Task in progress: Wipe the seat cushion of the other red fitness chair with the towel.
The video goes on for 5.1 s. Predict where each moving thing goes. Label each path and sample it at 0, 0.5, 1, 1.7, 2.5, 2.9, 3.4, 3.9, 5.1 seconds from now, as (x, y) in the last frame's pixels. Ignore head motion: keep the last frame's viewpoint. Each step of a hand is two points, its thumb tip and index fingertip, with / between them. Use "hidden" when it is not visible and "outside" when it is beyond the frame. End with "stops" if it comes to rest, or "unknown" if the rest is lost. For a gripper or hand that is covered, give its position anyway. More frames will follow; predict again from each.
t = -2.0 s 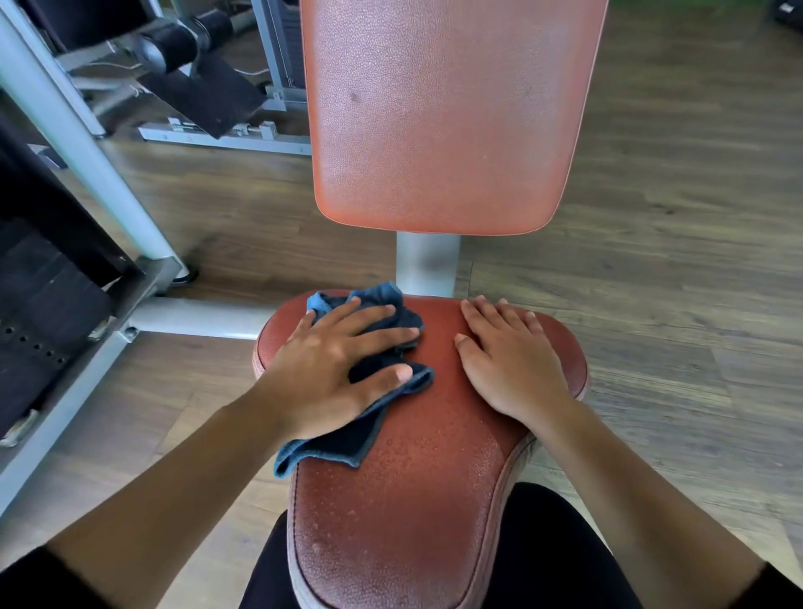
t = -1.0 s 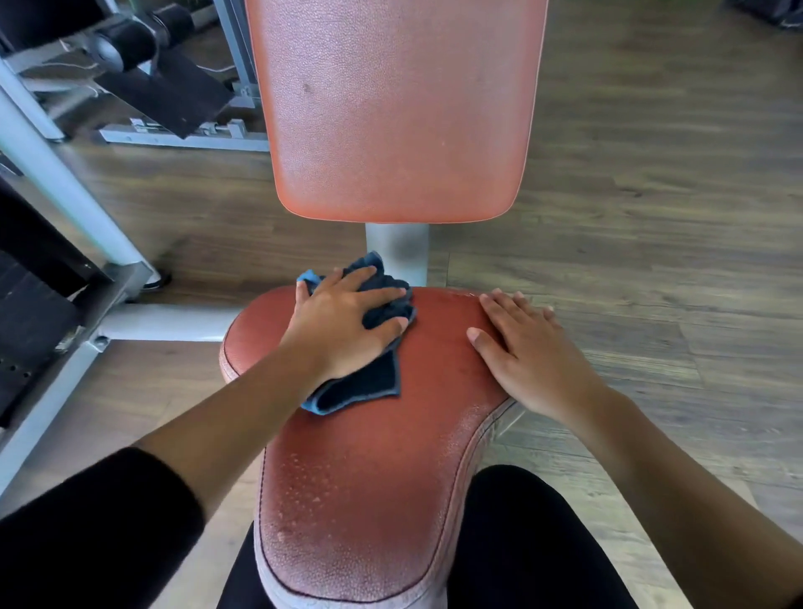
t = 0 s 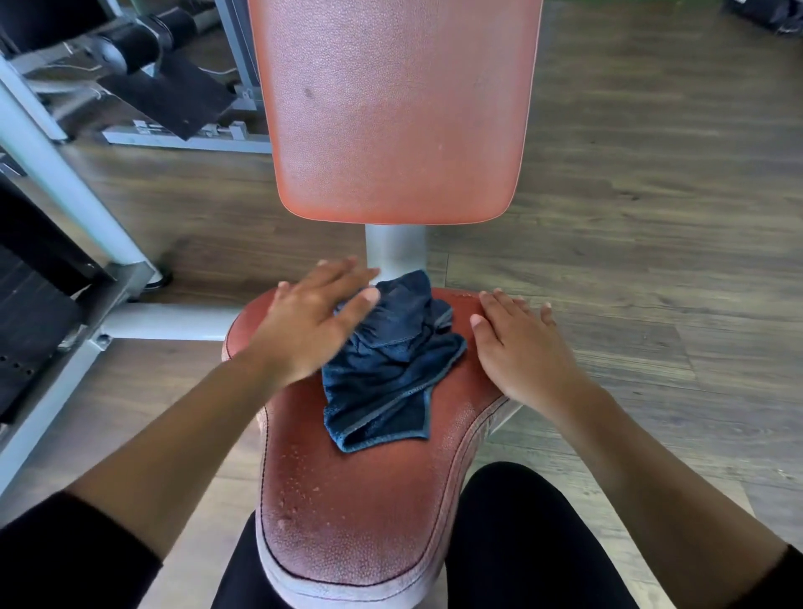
blue towel: (389, 362) (386, 363) (427, 343) (471, 335) (490, 343) (488, 345) (489, 340) (489, 348) (438, 413)
left hand: (377, 287)/(380, 264) (309, 305)/(298, 278) (346, 306)/(322, 273) (347, 308)/(325, 275) (347, 307)/(325, 274) (348, 307)/(326, 275) (348, 307)/(326, 274) (348, 305)/(328, 275) (323, 382)/(317, 338)
right hand: (475, 313)/(483, 287) (316, 343)/(337, 294) (369, 317)/(373, 276) (417, 304)/(417, 274) (440, 307)/(438, 277) (443, 312)/(431, 279) (440, 305)/(427, 275) (462, 332)/(439, 292) (426, 432)/(395, 382)

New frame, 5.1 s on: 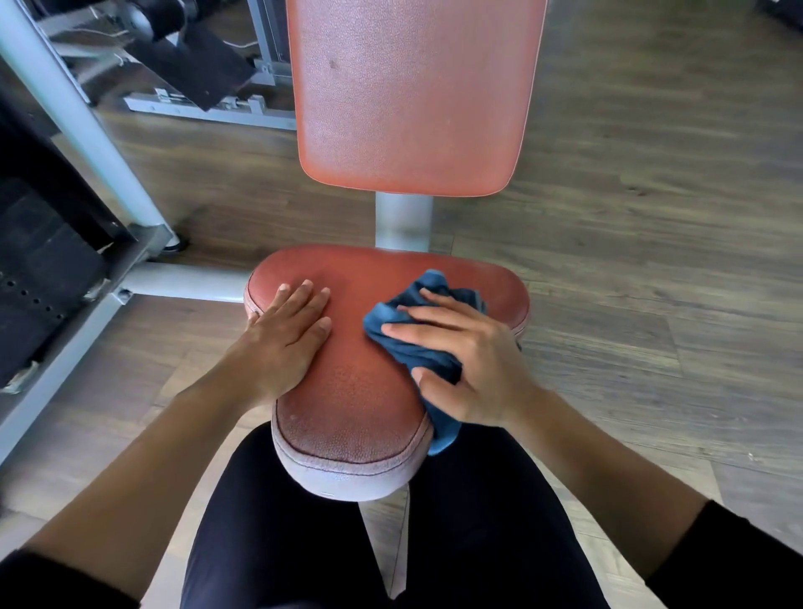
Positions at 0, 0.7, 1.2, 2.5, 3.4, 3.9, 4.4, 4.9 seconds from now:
blue towel: (430, 348) (467, 324) (473, 320) (432, 373) (453, 313) (394, 328) (397, 323) (364, 291)
left hand: (333, 319)/(329, 286) (333, 317)/(334, 283) (332, 316)/(334, 283) (396, 498)/(315, 379) (313, 305)/(310, 268) (312, 308)/(309, 267) (384, 256)/(371, 237) (382, 259)/(394, 233)
right hand: (419, 361)/(395, 321) (442, 310)/(420, 276) (455, 326)/(441, 283) (426, 450)/(389, 347) (398, 300)/(418, 255) (329, 322)/(353, 266) (459, 266)/(463, 236) (455, 279)/(448, 250)

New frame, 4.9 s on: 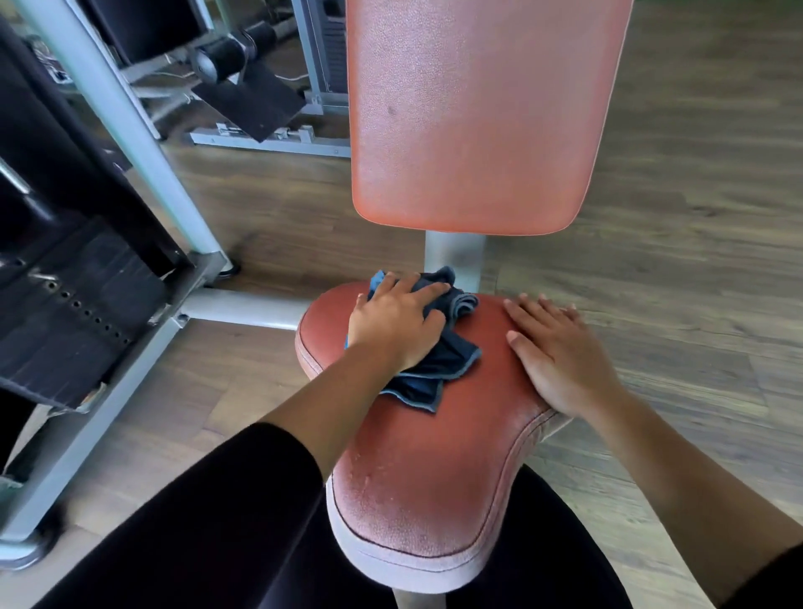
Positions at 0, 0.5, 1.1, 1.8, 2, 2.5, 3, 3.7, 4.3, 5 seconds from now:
blue towel: (417, 339) (391, 368) (391, 368) (360, 334) (364, 347) (351, 365) (339, 361) (418, 468) (408, 468) (414, 440)
left hand: (436, 306)/(448, 277) (409, 325)/(420, 298) (436, 350)/(443, 317) (392, 303)/(395, 287) (399, 321)/(400, 302) (389, 334)/(368, 314) (371, 325)/(353, 309) (446, 467)/(438, 436) (451, 433)/(452, 398) (480, 413)/(470, 380)
right hand: (517, 332)/(505, 295) (507, 333)/(501, 294) (508, 333)/(502, 294) (504, 330)/(501, 294) (506, 330)/(502, 293) (507, 330)/(503, 295) (466, 340)/(457, 305) (478, 334)/(458, 303) (476, 334)/(458, 304) (532, 341)/(520, 310)

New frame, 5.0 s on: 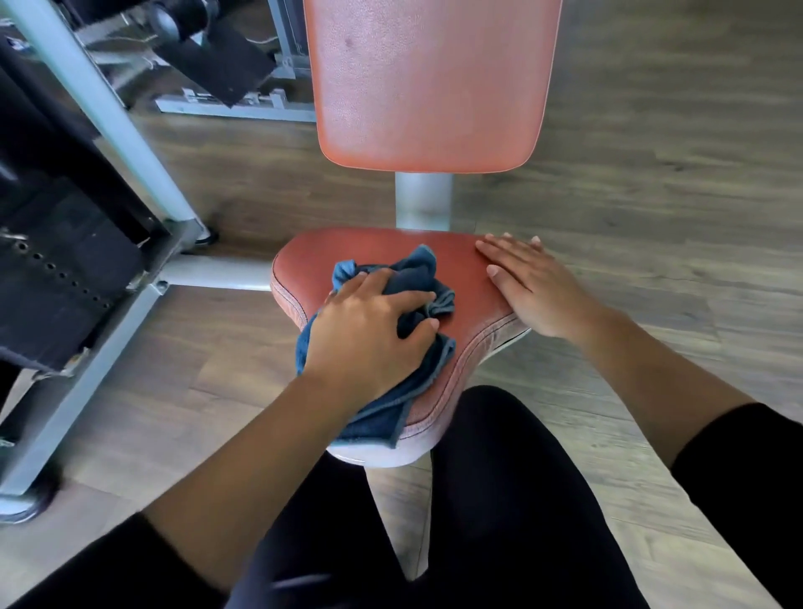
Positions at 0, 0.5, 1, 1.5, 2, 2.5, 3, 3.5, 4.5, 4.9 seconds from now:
blue towel: (379, 345) (366, 396) (391, 392) (345, 366) (333, 356) (330, 277) (334, 264) (341, 260) (388, 290) (387, 289)
left hand: (437, 317)/(430, 295) (414, 454)/(390, 368) (432, 436)/(415, 376) (376, 302)/(340, 279) (368, 297)/(329, 282) (379, 241)/(367, 219) (381, 229)/(372, 216) (380, 227)/(382, 214) (356, 208)/(375, 194) (343, 241)/(348, 218)
right hand: (491, 265)/(482, 240) (466, 397)/(445, 278) (462, 393)/(446, 282) (462, 311)/(438, 270) (433, 264)/(440, 233) (430, 261)/(434, 226) (439, 245)/(435, 221) (437, 256)/(437, 220) (461, 239)/(468, 209) (349, 264)/(369, 229)

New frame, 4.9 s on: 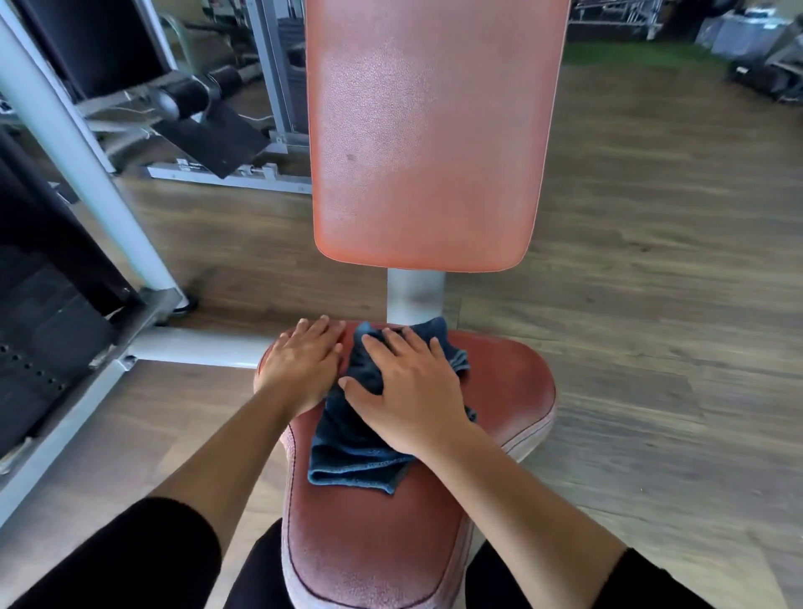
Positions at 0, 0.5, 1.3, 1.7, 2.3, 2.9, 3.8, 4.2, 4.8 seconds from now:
blue towel: (383, 402) (425, 399) (412, 349) (487, 355) (471, 356) (502, 401) (468, 445) (483, 426) (474, 424)
left hand: (335, 341)/(340, 313) (348, 342)/(346, 312) (353, 339)/(349, 310) (353, 342)/(350, 313) (353, 341)/(352, 312) (365, 366)/(362, 343) (377, 398)/(368, 357) (378, 399)/(369, 358) (371, 391)/(366, 347)
right hand: (343, 376)/(364, 332) (361, 402)/(381, 340) (368, 328)/(396, 326) (452, 327)/(475, 337) (439, 321)/(464, 334) (470, 406)/(464, 371) (439, 471)/(434, 421) (448, 446)/(446, 407) (412, 418)/(419, 367)

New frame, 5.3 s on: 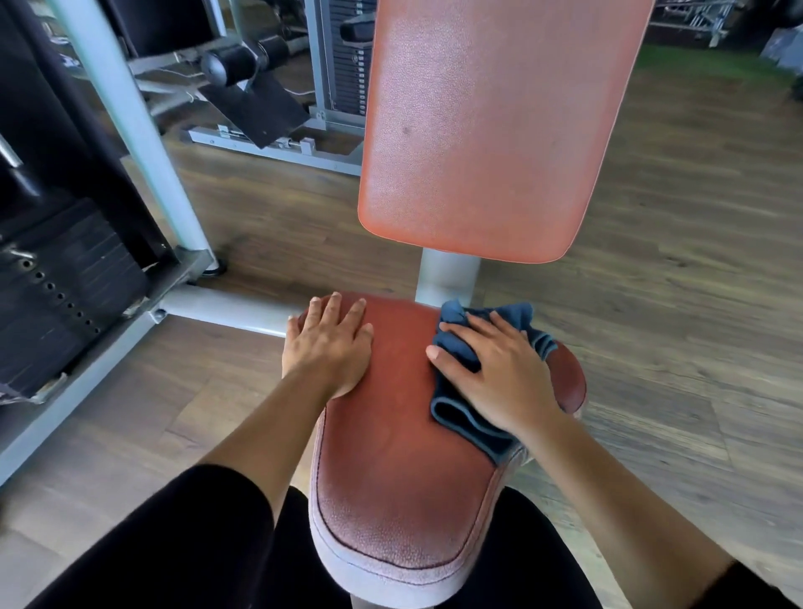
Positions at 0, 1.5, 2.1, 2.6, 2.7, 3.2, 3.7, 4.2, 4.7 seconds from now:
blue towel: (487, 379) (432, 358) (448, 382) (451, 378) (457, 391) (453, 393) (450, 384) (447, 387) (497, 365)
right hand: (428, 350)/(438, 322) (385, 336)/(392, 315) (407, 358)/(406, 335) (412, 358)/(413, 327) (414, 364)/(419, 334) (412, 368)/(414, 340) (410, 357)/(415, 332) (409, 362)/(411, 334) (461, 338)/(467, 321)

